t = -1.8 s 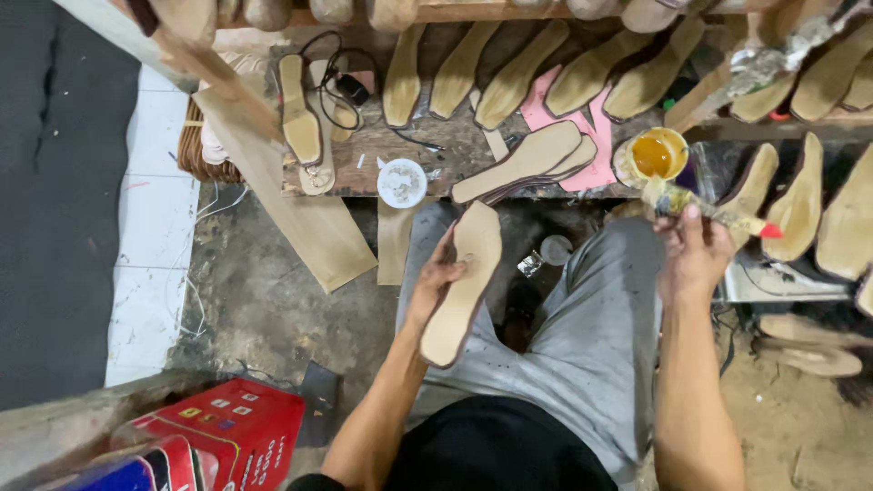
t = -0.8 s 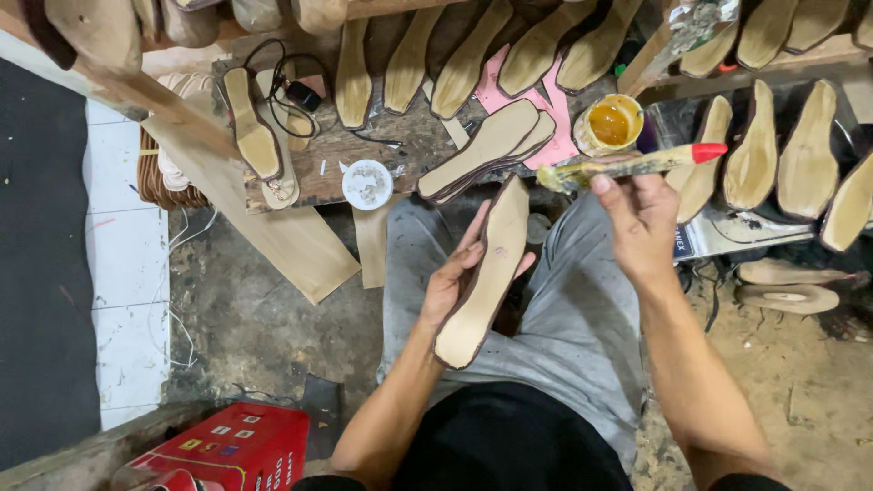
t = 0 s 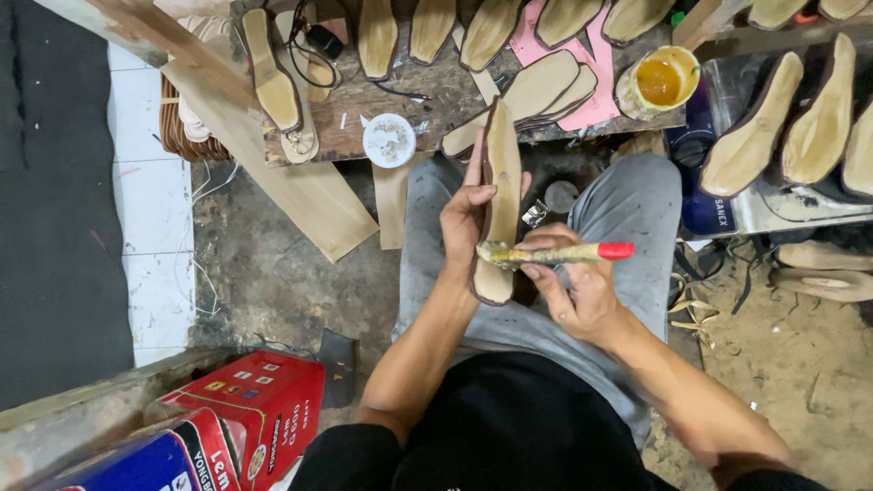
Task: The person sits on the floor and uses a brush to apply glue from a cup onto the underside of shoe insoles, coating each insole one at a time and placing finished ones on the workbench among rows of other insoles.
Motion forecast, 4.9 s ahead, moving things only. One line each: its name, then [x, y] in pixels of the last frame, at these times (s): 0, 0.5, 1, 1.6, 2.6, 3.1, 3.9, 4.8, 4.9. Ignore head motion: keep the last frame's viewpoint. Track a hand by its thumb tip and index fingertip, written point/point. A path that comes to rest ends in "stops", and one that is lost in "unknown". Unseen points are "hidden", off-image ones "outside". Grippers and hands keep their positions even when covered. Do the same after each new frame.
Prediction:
glue brush with red-tipped handle: [557, 254] [587, 206] [568, 283] [663, 66] [549, 252] [566, 228] [596, 208] [672, 182] [680, 195]
tan insole with dark brown edging: [499, 202] [491, 190] [471, 181] [436, 230] [510, 206] [496, 199] [486, 200] [397, 102] [336, 78]
left hand: [481, 187]/[486, 133] [474, 178]/[483, 118] [457, 172]/[468, 126] [378, 202]/[437, 165] [465, 179]/[513, 148] [471, 176]/[497, 134] [460, 184]/[491, 140] [406, 178]/[400, 156] [364, 144]/[361, 112]
right hand: [530, 262]/[525, 250] [557, 219]/[557, 211] [539, 291]/[535, 285] [660, 86]/[665, 81] [525, 259]/[521, 245] [542, 237]/[539, 223] [599, 220]/[582, 209] [674, 188]/[658, 167] [681, 201]/[666, 187]

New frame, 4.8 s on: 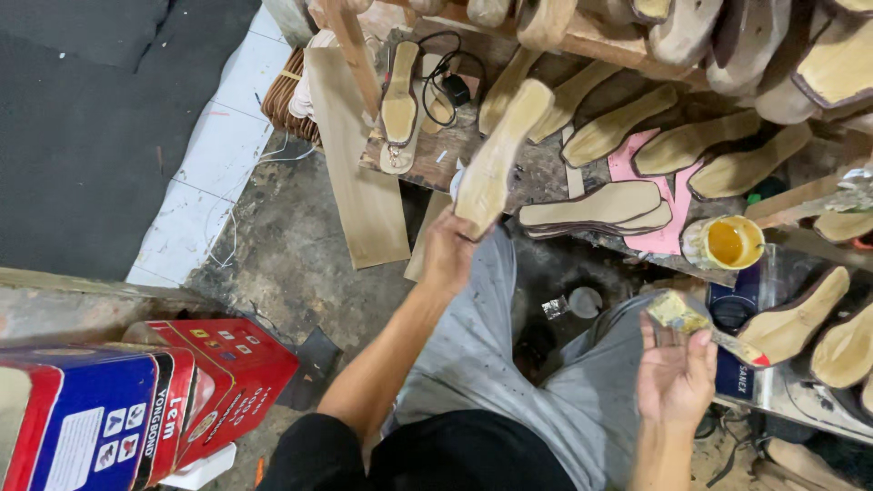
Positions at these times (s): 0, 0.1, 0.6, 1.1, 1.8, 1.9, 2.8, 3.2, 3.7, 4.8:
glue brush with red-tipped handle: [707, 331] [707, 346] [691, 361] [686, 352] [688, 353] [690, 350] [784, 247] [715, 284] [634, 310] [669, 361]
tan insole with dark brown edging: [501, 158] [458, 117] [435, 62] stops
tan insole with dark brown edging: [592, 206] [592, 206] [592, 206] [595, 206] [566, 252] [538, 285] [499, 312] [555, 314] [569, 292] [549, 256]
left hand: [469, 222]/[472, 202] [446, 178]/[456, 152] [427, 80]/[436, 87] [585, 228]/[592, 191] [556, 260]/[548, 229] [538, 285]/[525, 249] [483, 276]/[518, 257] [545, 295]/[572, 254] [547, 247]/[591, 235] [530, 248]/[557, 208]
right hand: [707, 337]/[697, 313] [706, 352]/[696, 334] [695, 362]/[683, 349] [689, 353]/[679, 344] [689, 351]/[678, 345] [692, 346]/[679, 341] [758, 261]/[766, 265] [680, 283]/[684, 272] [604, 311]/[603, 301] [630, 353]/[630, 340]

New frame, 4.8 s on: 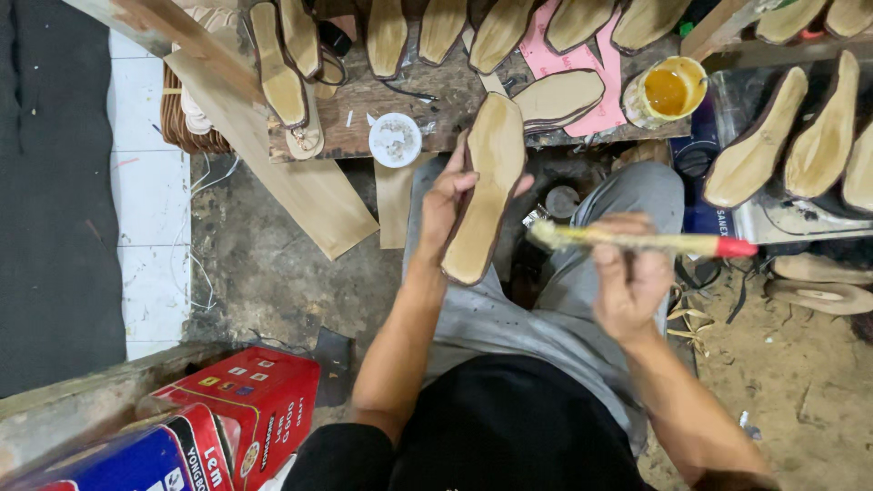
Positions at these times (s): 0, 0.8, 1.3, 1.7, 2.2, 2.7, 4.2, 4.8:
glue brush with red-tipped handle: [641, 241] [692, 99] [658, 150] [546, 266] [565, 227] [554, 269] [669, 226] [665, 221]
tan insole with dark brown edging: [486, 188] [449, 239] [516, 251] [510, 213] [498, 205] [471, 194] [380, 47] [343, 20]
left hand: [471, 183]/[484, 129] [417, 204]/[467, 173] [493, 222]/[540, 176] [468, 183]/[517, 156] [468, 179]/[503, 148] [442, 169]/[464, 133] [381, 109]/[380, 90] [333, 44]/[329, 46]
right hand: [603, 248]/[599, 235] [671, 121]/[690, 130] [613, 161]/[613, 149] [519, 273]/[516, 255] [539, 243]/[535, 228] [532, 269]/[530, 253] [672, 220]/[659, 213] [666, 218]/[654, 209]

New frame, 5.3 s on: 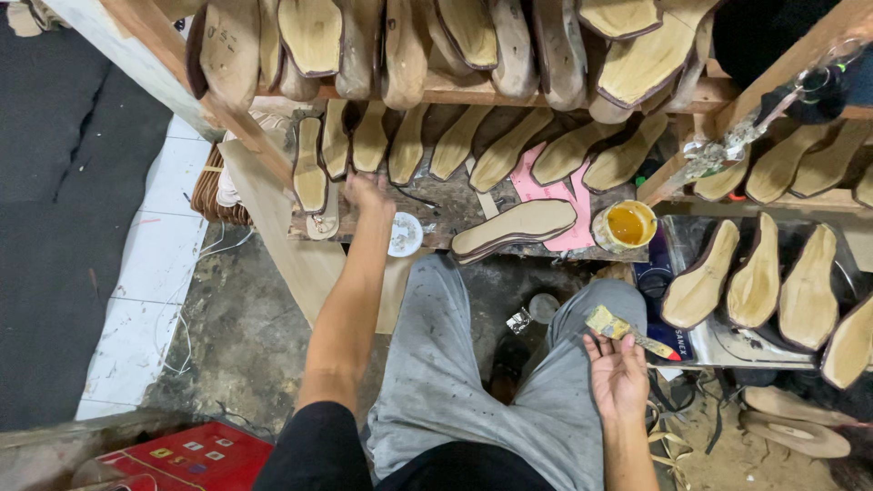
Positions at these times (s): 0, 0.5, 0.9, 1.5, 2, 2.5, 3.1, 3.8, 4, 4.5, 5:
glue brush with red-tipped handle: [632, 334] [616, 332] [604, 327] [597, 321] [597, 322] [597, 323] [595, 322] [603, 315] [637, 291] [707, 215] [726, 211]
tan insole with dark brown edging: [514, 225] [520, 221] [517, 216] [514, 207] [469, 293] [471, 294] [463, 294] [469, 285] [467, 295] [451, 310] [452, 329]
left hand: [358, 165]/[351, 164] [509, 245]/[509, 202] [496, 238]/[504, 204] [494, 224]/[499, 197] [462, 282]/[470, 249] [432, 264]/[473, 240] [414, 261]/[460, 238] [433, 249]/[477, 234] [435, 255]/[479, 243] [427, 276]/[463, 262] [433, 282]/[473, 272]
right hand: [634, 333]/[620, 325] [615, 329]/[605, 323] [602, 326]/[596, 317] [596, 321]/[589, 309] [592, 325]/[587, 312] [593, 325]/[589, 309] [594, 324]/[585, 315] [600, 314]/[590, 308] [633, 289]/[623, 286] [697, 216]/[682, 217] [706, 207]/[700, 206]

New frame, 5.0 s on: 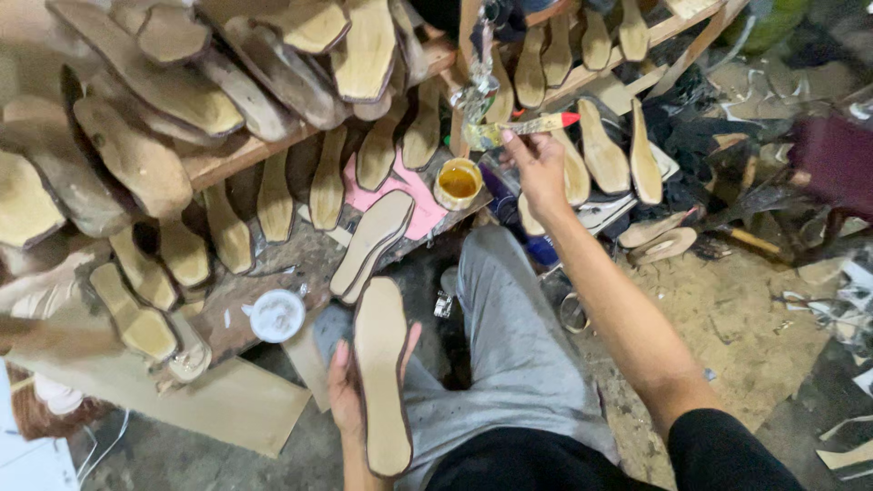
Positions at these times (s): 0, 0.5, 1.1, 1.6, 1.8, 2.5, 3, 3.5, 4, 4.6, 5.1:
glue brush with red-tipped handle: [521, 128] [463, 176] [493, 201] [457, 278] [457, 316] [479, 325] [519, 171] [482, 146] [471, 202] [453, 346] [452, 309]
tan insole with dark brown edging: [383, 375] [386, 394] [414, 347] [424, 327] [413, 318] [392, 312] [356, 318] [352, 365] [414, 338] [396, 309] [396, 310]
left hand: [343, 342]/[372, 307] [344, 362]/[364, 319] [379, 320]/[385, 277] [373, 299]/[400, 261] [363, 298]/[386, 259] [356, 296]/[370, 265] [305, 333]/[350, 282] [306, 391]/[320, 321] [388, 364]/[398, 289] [340, 324]/[375, 268] [369, 321]/[370, 271]
right hand: [507, 134]/[503, 135] [467, 186]/[473, 179] [480, 225]/[476, 223] [447, 297]/[439, 291] [445, 338]/[438, 331] [460, 341]/[454, 334] [499, 183]/[498, 181] [476, 167]/[489, 168] [449, 224]/[443, 218] [438, 364]/[426, 355] [442, 330]/[429, 320]

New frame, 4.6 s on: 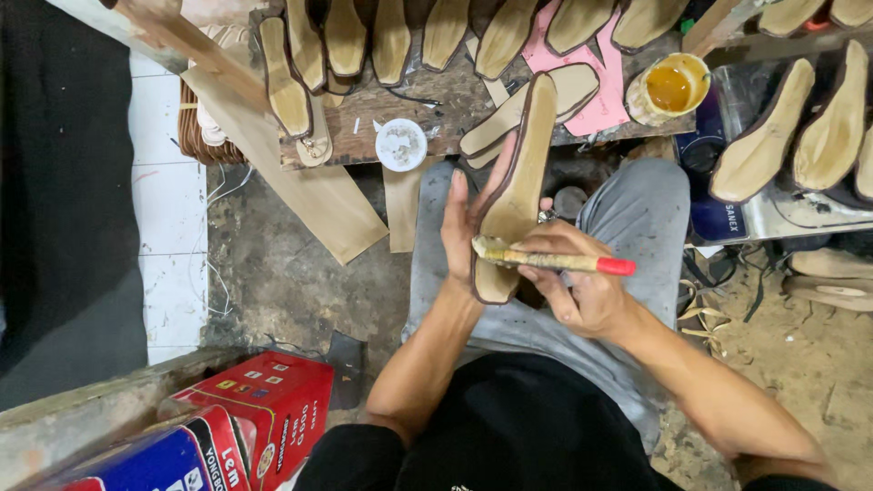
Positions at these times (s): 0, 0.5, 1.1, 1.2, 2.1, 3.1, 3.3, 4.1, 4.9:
glue brush with red-tipped handle: [552, 258] [573, 223] [574, 270] [575, 291] [630, 172] [738, 194] [734, 199] [720, 197] [712, 187]
tan insole with dark brown edging: [516, 191] [510, 193] [476, 172] [468, 173] [589, 183] [359, 140] [347, 126] [416, 108] [397, 122]
left hand: [457, 176]/[516, 138] [480, 189]/[506, 140] [452, 176]/[444, 134] [451, 174]/[439, 130] [542, 216]/[552, 189] [371, 213]/[356, 188] [360, 199]/[347, 168] [391, 199]/[384, 174] [383, 213]/[375, 184]
right hand: [527, 266]/[521, 252] [548, 237]/[542, 220] [548, 275]/[548, 259] [543, 279]/[543, 265] [645, 177]/[614, 147] [748, 203]/[729, 213] [745, 206]/[726, 217] [730, 203]/[715, 210] [723, 187]/[705, 193]

